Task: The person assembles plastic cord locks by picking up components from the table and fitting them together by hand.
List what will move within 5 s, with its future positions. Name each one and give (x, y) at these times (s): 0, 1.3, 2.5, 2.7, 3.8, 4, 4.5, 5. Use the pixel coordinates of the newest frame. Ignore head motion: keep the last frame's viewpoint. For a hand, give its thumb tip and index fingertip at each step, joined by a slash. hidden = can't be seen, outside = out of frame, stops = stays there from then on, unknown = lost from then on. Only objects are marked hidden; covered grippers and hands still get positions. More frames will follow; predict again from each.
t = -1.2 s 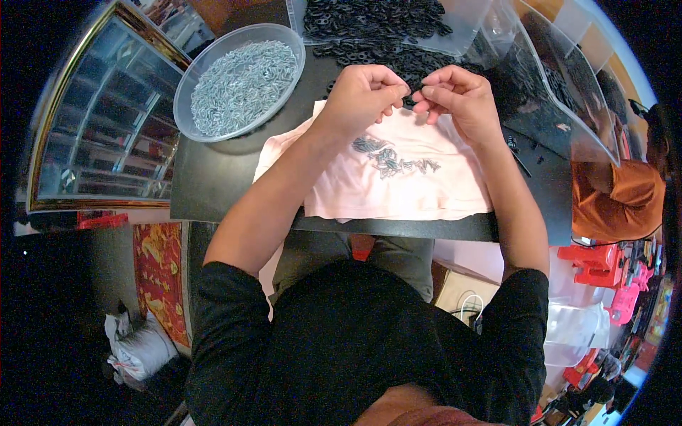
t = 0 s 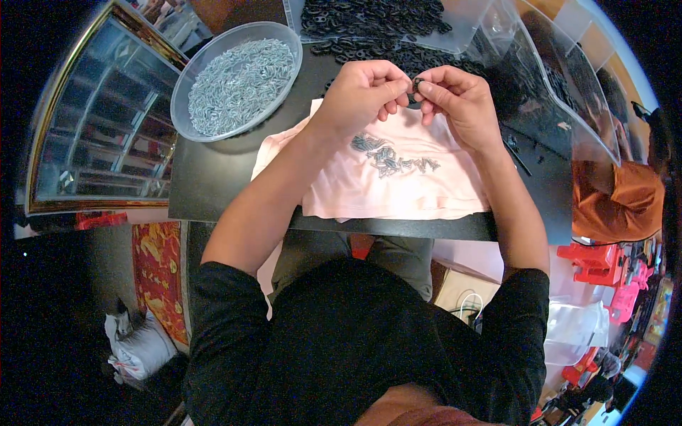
black plastic cord lock: hidden hidden hidden hidden (394, 78) (397, 80) (397, 88) (407, 89)
left hand: (407, 81)/(409, 89) (403, 96)/(401, 100) (366, 50)/(365, 42) (367, 50)/(366, 43) (388, 78)/(396, 80) (390, 81)/(397, 84) (397, 89)/(395, 93) (400, 89)/(398, 97)
right hand: (423, 86)/(416, 81) (416, 92)/(420, 102) (442, 62)/(441, 67) (441, 63)/(439, 67) (424, 79)/(424, 85) (424, 80)/(424, 87) (417, 86)/(419, 93) (417, 92)/(404, 74)

